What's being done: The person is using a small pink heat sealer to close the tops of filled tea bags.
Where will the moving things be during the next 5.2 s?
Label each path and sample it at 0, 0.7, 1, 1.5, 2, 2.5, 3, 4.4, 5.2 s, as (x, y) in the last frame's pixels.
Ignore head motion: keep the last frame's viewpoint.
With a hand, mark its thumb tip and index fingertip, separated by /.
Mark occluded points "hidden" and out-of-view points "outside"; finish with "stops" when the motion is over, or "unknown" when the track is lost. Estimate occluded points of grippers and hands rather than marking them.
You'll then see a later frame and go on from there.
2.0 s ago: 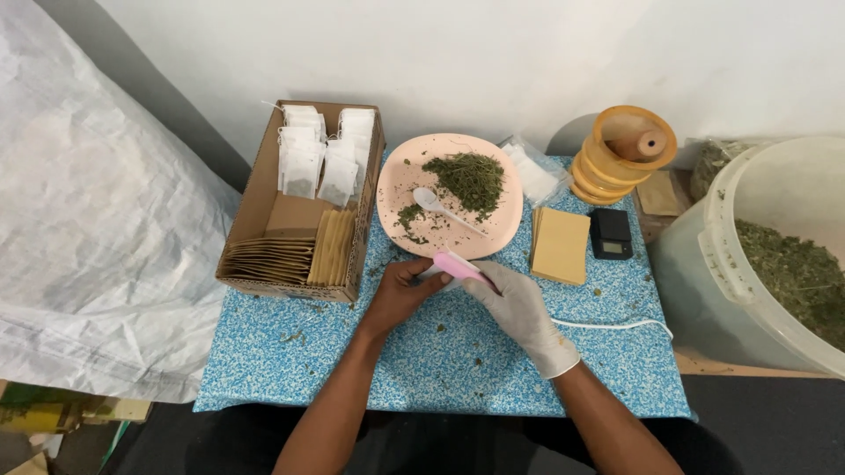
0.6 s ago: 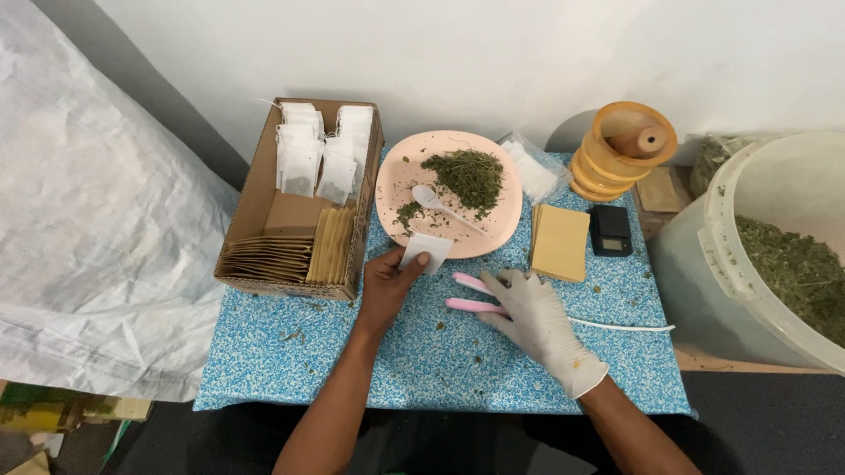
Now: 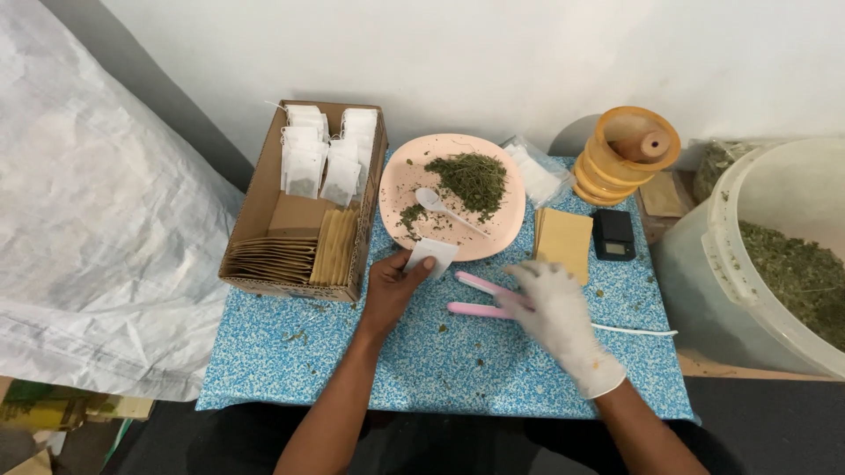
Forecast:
white filled tea bag: (432, 257) (432, 258) (432, 258) (435, 261) (431, 265) (436, 279) (453, 290) (450, 291) (491, 273)
brown paper pouch: (565, 244) (565, 244) (565, 246) (565, 250) (551, 259) (484, 261) (480, 280) (458, 291) (450, 283)
left hand: (434, 256)/(439, 253) (434, 258)/(439, 258) (434, 259)/(438, 259) (437, 262)/(443, 261) (432, 264)/(437, 260) (440, 275)/(448, 268) (454, 293)/(461, 279) (457, 293)/(462, 287) (441, 278)/(450, 275)
right hand: (497, 304)/(502, 271) (557, 280)/(554, 259) (561, 287)/(562, 270) (588, 252)/(592, 249) (526, 264)/(524, 257) (522, 262)/(503, 253) (518, 267)/(494, 262) (460, 278)/(444, 258) (510, 264)/(492, 259)

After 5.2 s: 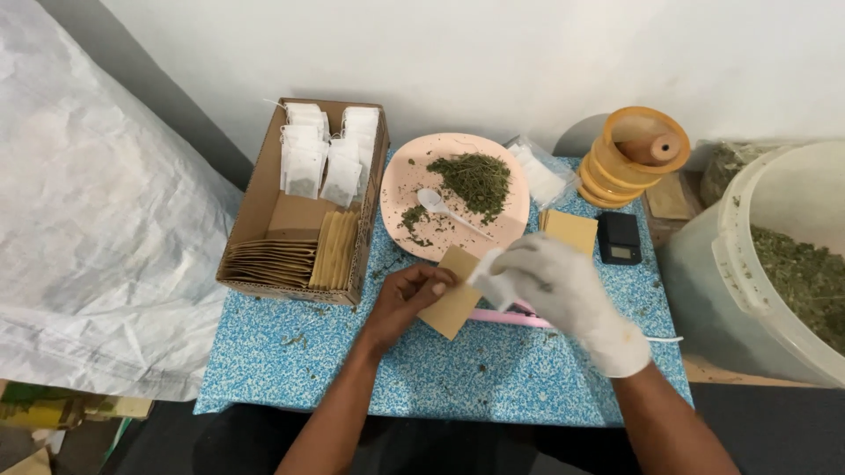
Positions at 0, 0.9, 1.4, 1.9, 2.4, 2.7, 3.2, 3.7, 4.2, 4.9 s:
white filled tea bag: (494, 280) (494, 304) (494, 312) (494, 319) (490, 332) (488, 338) (485, 349) hidden hidden hidden
brown paper pouch: (452, 292) (460, 302) (456, 301) (455, 307) (457, 319) (464, 321) (465, 319) (466, 325) (469, 331) (468, 333)
left hand: (442, 283)/(451, 280) (446, 289)/(458, 278) (469, 280)/(448, 286) (452, 280)/(450, 290) (467, 295)/(459, 301) (474, 310)/(480, 305) (471, 348)/(486, 283) (481, 360)/(490, 290) (489, 368)/(497, 294) (495, 365)/(497, 295)
right hand: (513, 271)/(495, 265) (471, 294)/(469, 285) (475, 288)/(482, 296) (473, 288)/(476, 304) (474, 309)/(479, 313) (473, 307)/(480, 315) (479, 313)/(473, 310) (469, 326)/(473, 328) (460, 332)/(450, 329) (461, 300)/(447, 298)

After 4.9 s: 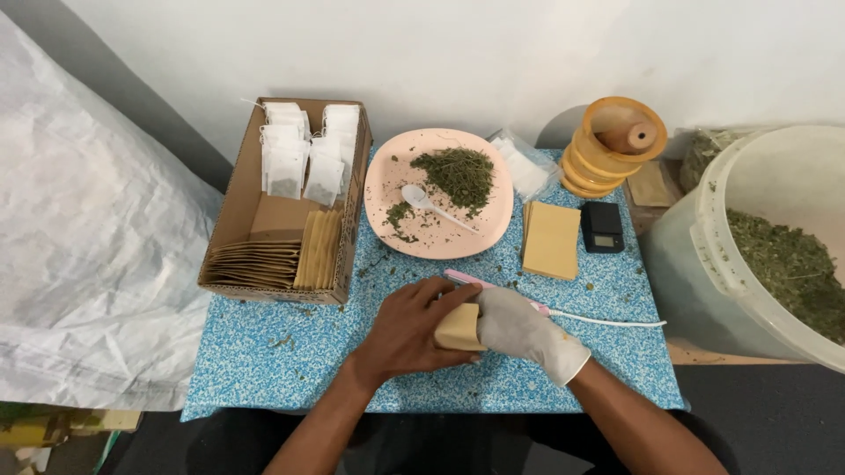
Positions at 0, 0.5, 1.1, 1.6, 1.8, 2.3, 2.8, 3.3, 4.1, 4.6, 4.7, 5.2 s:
white filled tea bag: hidden (496, 268) (471, 279) (466, 274) (462, 275) (458, 274) (443, 279) (433, 281) hidden hidden hidden hidden
brown paper pouch: (456, 327) (434, 301) (437, 304) (437, 301) (435, 300) (434, 296) (430, 293) (427, 294) (420, 291) (426, 307) (423, 311) (424, 320)
left hand: (483, 357)/(483, 288) (462, 335)/(443, 258) (467, 342)/(446, 261) (471, 338)/(441, 253) (469, 334)/(437, 252) (468, 323)/(431, 251) (463, 315)/(421, 252) (458, 301)/(419, 260) (447, 298)/(419, 269) (442, 341)/(448, 276) (449, 345)/(462, 290) (444, 339)/(456, 297)
right hand: (447, 295)/(433, 293) (507, 268)/(496, 248) (478, 277)/(466, 261) (474, 277)/(461, 260) (471, 278)/(459, 262) (469, 274)/(459, 235) (447, 284)/(447, 268) (442, 280)/(434, 271) (431, 297)/(424, 286) (449, 316)/(450, 316) (443, 324)/(436, 319) (439, 336)/(443, 337)

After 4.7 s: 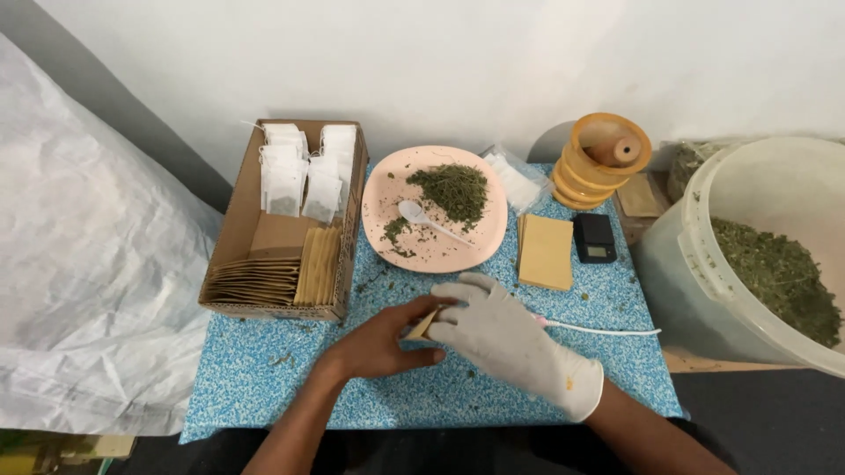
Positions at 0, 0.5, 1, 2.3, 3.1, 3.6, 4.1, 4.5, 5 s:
brown paper pouch: (422, 325) (423, 334) (426, 334) (432, 331) (436, 331) (422, 313) (430, 319) (428, 303) (433, 303)
left hand: (449, 357)/(460, 302) (443, 352)/(454, 310) (441, 348)/(448, 309) (431, 345)/(449, 299) (428, 346)/(448, 303) (445, 331)/(448, 282) (426, 316)/(444, 302) (425, 300)/(430, 293) (418, 304)/(423, 305)
right hand: (442, 337)/(435, 332) (438, 349)/(442, 350) (465, 350)/(463, 355) (475, 343)/(488, 351) (474, 348)/(496, 349) (456, 335)/(455, 275) (442, 310)/(450, 317) (428, 316)/(433, 311) (429, 303)/(441, 329)

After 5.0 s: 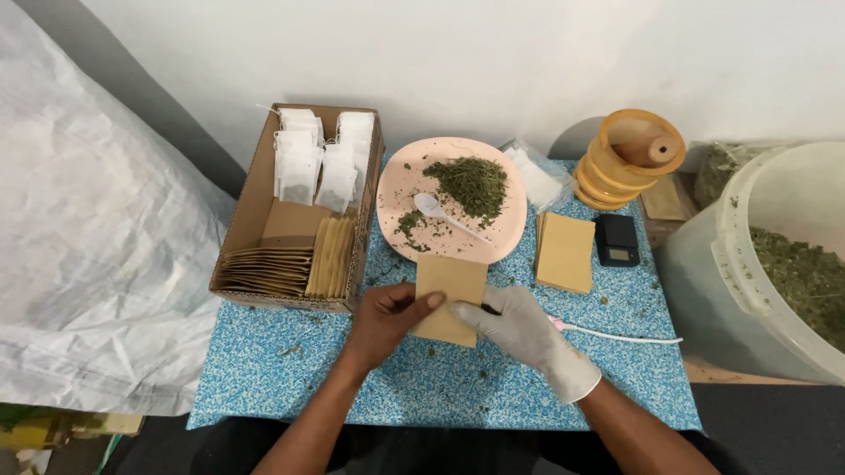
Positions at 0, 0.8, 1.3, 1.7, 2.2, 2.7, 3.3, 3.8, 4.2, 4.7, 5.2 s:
pink heat sealer: (512, 314) (512, 314) (512, 314) (512, 314) (512, 314) (512, 314) (534, 287) (520, 299) (509, 300) stops
brown paper pouch: (449, 300) (456, 319) (461, 329) (461, 336) (465, 312) (439, 293) (438, 294) (463, 316) (465, 322) stops
left hand: (433, 299)/(438, 301) (441, 295)/(443, 301) (441, 297)/(437, 309) (447, 296)/(450, 297) (467, 301)/(470, 305) (426, 281)/(402, 311) (425, 286)/(402, 315) (450, 311)/(462, 300) stops
right hand: (445, 300)/(457, 327) (457, 309)/(460, 329) (462, 303)/(460, 319) (466, 298)/(462, 312) (486, 291)/(475, 296) (492, 333)/(509, 271) (526, 308)/(521, 288) (505, 328)/(488, 279) (495, 326)/(484, 294) stops

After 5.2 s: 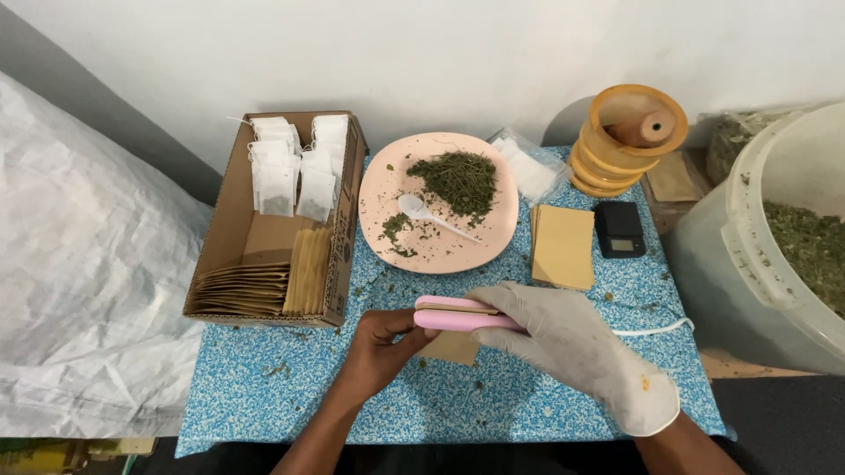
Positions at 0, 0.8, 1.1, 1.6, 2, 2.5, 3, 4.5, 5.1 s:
left hand: (436, 330)/(449, 312) (437, 337)/(439, 300) (439, 344)/(447, 310) (444, 343)/(467, 325) (436, 340)/(443, 325) (432, 336)/(429, 323) (442, 338)/(468, 325) (444, 347)/(465, 327) (416, 327)/(410, 269)
right hand: (477, 337)/(469, 306) (465, 340)/(471, 327) (452, 345)/(481, 334) (458, 346)/(476, 328) (452, 342)/(471, 327) (452, 335)/(471, 318) (457, 337)/(470, 324) (454, 341)/(469, 324) (469, 332)/(460, 301)

